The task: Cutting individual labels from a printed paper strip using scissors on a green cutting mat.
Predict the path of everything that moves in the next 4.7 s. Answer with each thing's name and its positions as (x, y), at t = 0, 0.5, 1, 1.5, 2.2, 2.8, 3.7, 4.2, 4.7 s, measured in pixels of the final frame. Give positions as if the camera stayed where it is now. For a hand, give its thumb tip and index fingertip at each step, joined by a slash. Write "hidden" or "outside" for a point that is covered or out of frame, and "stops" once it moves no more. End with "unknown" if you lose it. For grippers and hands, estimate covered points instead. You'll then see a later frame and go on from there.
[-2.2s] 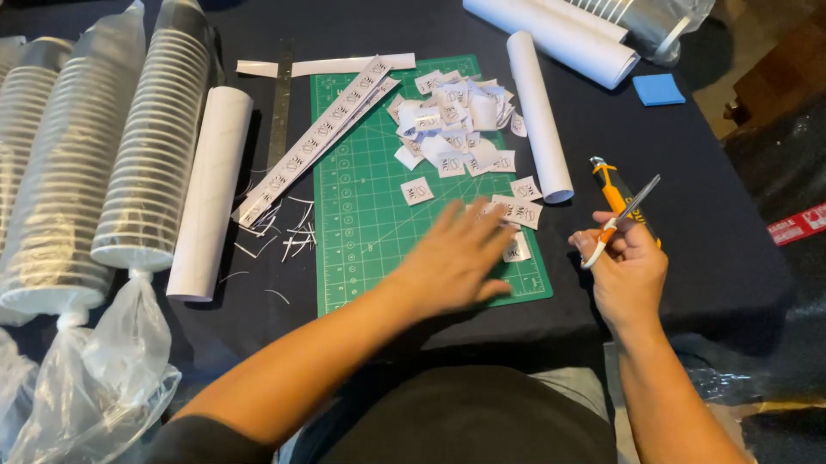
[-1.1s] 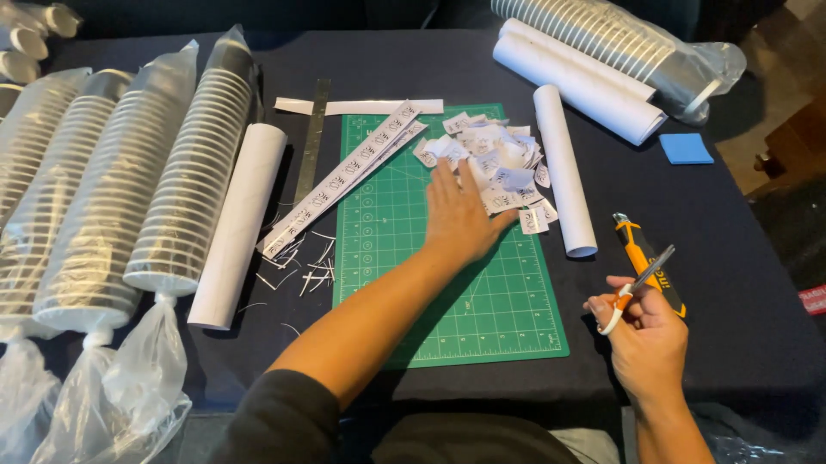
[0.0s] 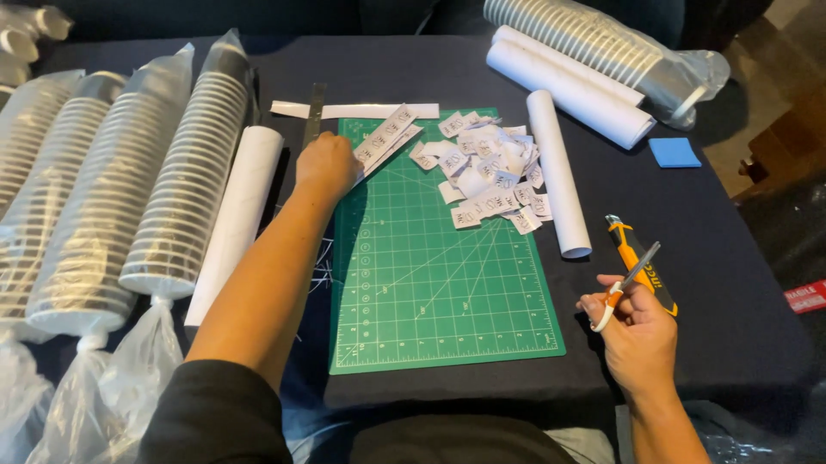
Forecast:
orange and white scissors: (621, 287) (625, 285) (625, 281) (530, 280) (507, 315) (506, 321) stops
printed paper label strip: (366, 151) (354, 142) (451, 277) (378, 319) (361, 294) (371, 293) stops
left hand: (354, 159)/(343, 153) (353, 138)/(350, 142) (461, 269)/(455, 273) (460, 290)/(443, 297) (446, 268)/(426, 279) (444, 266)/(427, 283) stops
right hand: (588, 301)/(599, 282) (592, 297)/(603, 278) (593, 287)/(598, 268) (495, 294)/(508, 269) (487, 333)/(488, 314) (486, 340)/(486, 317) (483, 337)/(486, 316) (483, 336)/(487, 319) (481, 337)/(486, 323)

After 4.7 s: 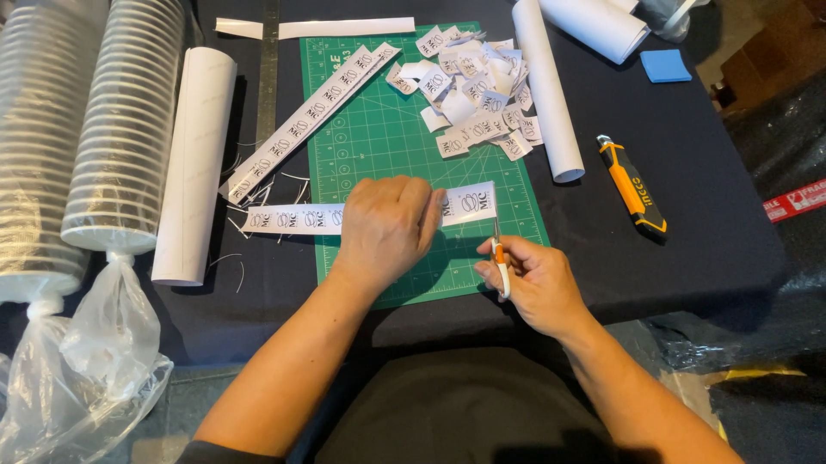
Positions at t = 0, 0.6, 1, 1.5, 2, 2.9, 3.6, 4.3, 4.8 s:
orange and white scissors: (498, 247) (499, 248) (508, 251) (477, 257) (476, 257) (474, 256) (475, 257) (521, 213) (472, 263)
printed paper label strip: (370, 214) (371, 217) (370, 215) (374, 218) (373, 219) (372, 219) (353, 224) (382, 218) (385, 221)
right hand: (477, 266)/(481, 251) (479, 267)/(483, 254) (487, 267)/(486, 254) (458, 280)/(459, 261) (456, 278)/(458, 262) (455, 275)/(458, 264) (456, 276)/(461, 264) (495, 229)/(498, 211) (453, 286)/(452, 263)

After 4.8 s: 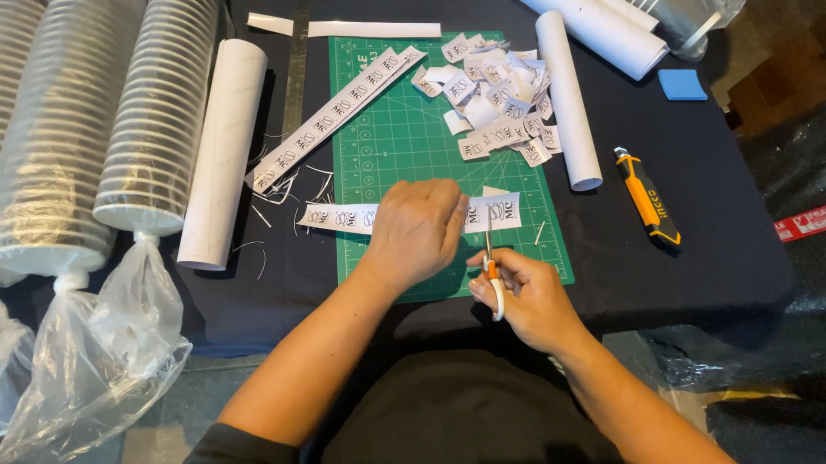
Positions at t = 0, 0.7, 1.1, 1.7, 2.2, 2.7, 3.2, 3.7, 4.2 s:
orange and white scissors: (490, 263) (491, 262) (490, 263) (490, 265) (551, 215) (497, 268) (489, 263) stops
printed paper label strip: (410, 217) (413, 219) (414, 220) (392, 221) (426, 226) stops
left hand: (462, 197)/(448, 219) (465, 199)/(453, 224) (465, 200)/(451, 224) (464, 201)/(452, 223) (470, 213)/(455, 224) (462, 202)/(446, 221) stops
right hand: (471, 284)/(470, 262) (470, 281)/(470, 266) (469, 280)/(471, 266) (472, 280)/(475, 268) (515, 224)/(530, 204) (478, 292)/(479, 269) (471, 285)/(469, 266) stops

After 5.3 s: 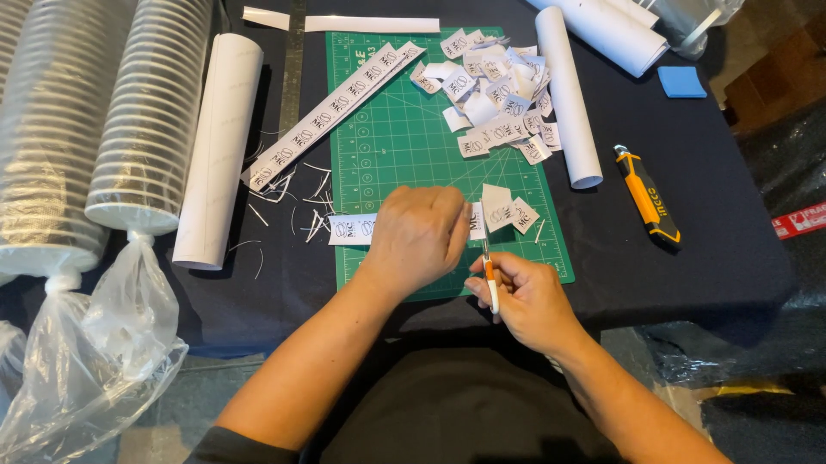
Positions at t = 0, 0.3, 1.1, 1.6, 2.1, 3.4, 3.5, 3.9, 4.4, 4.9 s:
orange and white scissors: (488, 263) (532, 227) (492, 264) (489, 263) (488, 263) (533, 237) (514, 263) (490, 266) stops
printed paper label strip: (405, 226) (417, 232) (443, 224) (442, 224) (443, 224) (471, 218) (472, 216) (476, 223) stops
left hand: (459, 198)/(451, 225) (479, 221)/(466, 235) (464, 205)/(449, 225) (461, 204)/(450, 227) (462, 202)/(449, 227) (462, 206)/(446, 220) (461, 203)/(445, 220) (466, 209)/(448, 227) stops
right hand: (473, 283)/(474, 270) (495, 242)/(505, 223) (473, 285)/(472, 264) (474, 284)/(472, 267) (470, 283)/(471, 271) (512, 253)/(511, 244) (494, 284)/(493, 266) (470, 287)/(468, 268) (470, 286)/(470, 272) (468, 285)/(470, 276)

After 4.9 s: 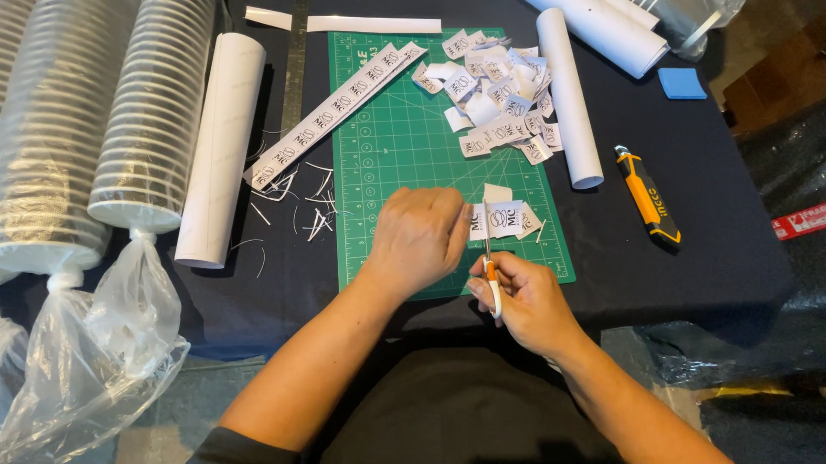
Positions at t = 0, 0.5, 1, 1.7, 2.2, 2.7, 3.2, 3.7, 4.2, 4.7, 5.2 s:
orange and white scissors: (489, 264) (510, 252) (532, 232) (488, 263) (487, 263) (485, 263) (486, 265) (540, 220) (506, 262) (485, 254) (483, 255)
printed paper label strip: (476, 222) (476, 225) (477, 216) (480, 220) (478, 221) (476, 221) (472, 223) (484, 222) (473, 200) (477, 209) (476, 208)
left hand: (465, 205)/(451, 226) (468, 209)/(454, 227) (465, 207)/(449, 222) (466, 209)/(452, 226) (464, 208)/(453, 225) (463, 206)/(452, 225) (462, 209)/(453, 225) (481, 225)/(487, 215) (452, 195)/(456, 204) (467, 204)/(466, 212) (465, 200)/(464, 209)
right hand: (470, 284)/(472, 275) (487, 270)/(489, 250) (511, 248)/(507, 244) (474, 285)/(469, 267) (470, 286)/(468, 271) (468, 284)/(469, 274) (469, 284)/(471, 275) (503, 229)/(518, 209) (485, 283)/(482, 264) (464, 276)/(462, 255) (463, 276)/(460, 255)

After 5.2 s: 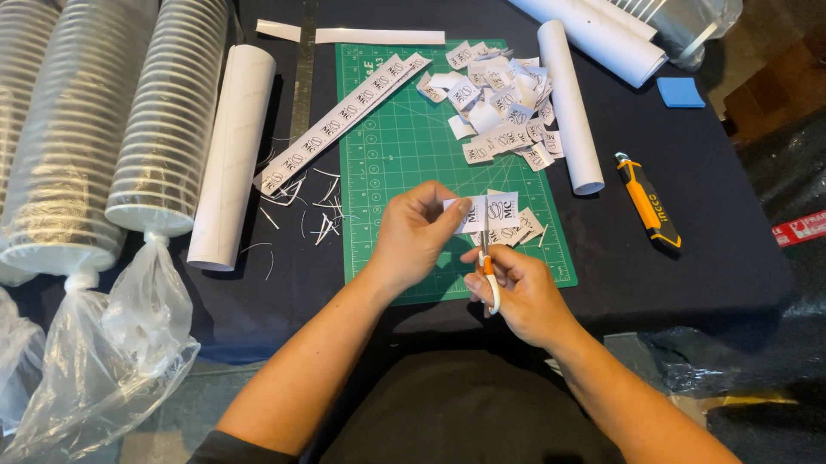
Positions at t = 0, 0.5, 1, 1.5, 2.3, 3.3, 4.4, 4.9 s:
orange and white scissors: (487, 259) (486, 260) (485, 260) (487, 261) (529, 241) (509, 256) (489, 279) (485, 281)
printed paper label strip: (480, 213) (478, 213) (477, 213) (469, 218) (492, 238) (468, 221) (461, 237) (462, 238)
left hand: (470, 205)/(468, 214) (470, 206)/(469, 216) (465, 207)/(464, 217) (469, 211)/(467, 220) (485, 259)/(492, 224) (464, 223)/(471, 224) (467, 236)/(466, 241) (467, 238)/(466, 242)
right hand: (467, 279)/(464, 259) (466, 278)/(466, 262) (467, 278)/(469, 269) (468, 278)/(469, 268) (496, 256)/(509, 228) (487, 280)/(488, 256) (473, 302)/(466, 285) (468, 304)/(464, 288)

